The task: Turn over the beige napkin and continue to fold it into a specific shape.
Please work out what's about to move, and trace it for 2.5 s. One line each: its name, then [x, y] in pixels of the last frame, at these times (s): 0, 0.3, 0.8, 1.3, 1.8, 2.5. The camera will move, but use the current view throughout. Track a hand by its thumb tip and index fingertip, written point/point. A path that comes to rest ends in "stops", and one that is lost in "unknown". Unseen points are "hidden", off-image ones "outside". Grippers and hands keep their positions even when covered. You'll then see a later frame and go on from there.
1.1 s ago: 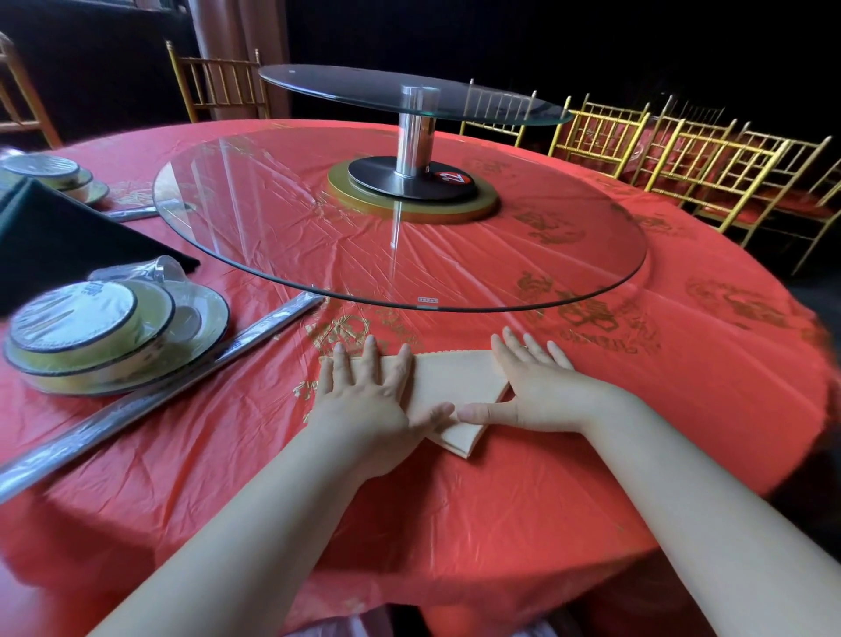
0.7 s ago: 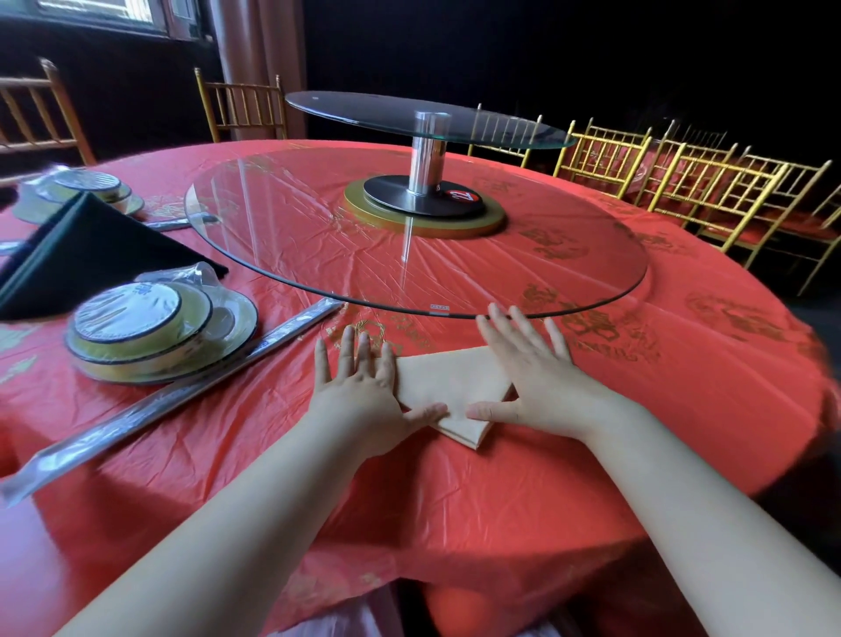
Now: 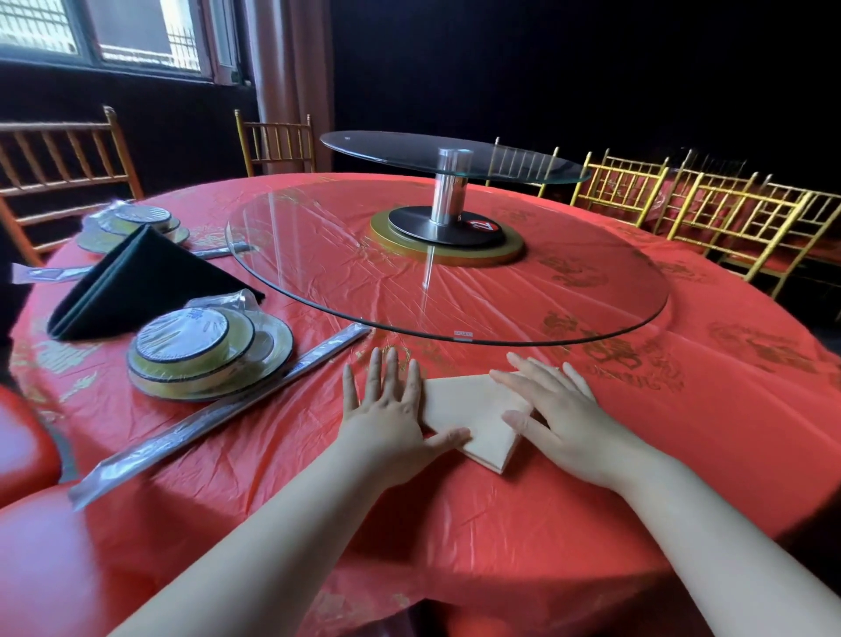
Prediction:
beige cloth napkin: [472, 412] [478, 409] [471, 394] [409, 409] [386, 446] [392, 419]
left hand: [471, 423]/[415, 347] [457, 423]/[497, 386] [450, 415]/[468, 403] [382, 318]/[396, 307] [368, 357]/[388, 342] [377, 339]/[396, 328]
right hand: [501, 412]/[483, 370] [484, 461]/[475, 400] [494, 422]/[510, 429] [401, 302]/[414, 292] [423, 365]/[390, 349] [416, 343]/[407, 338]

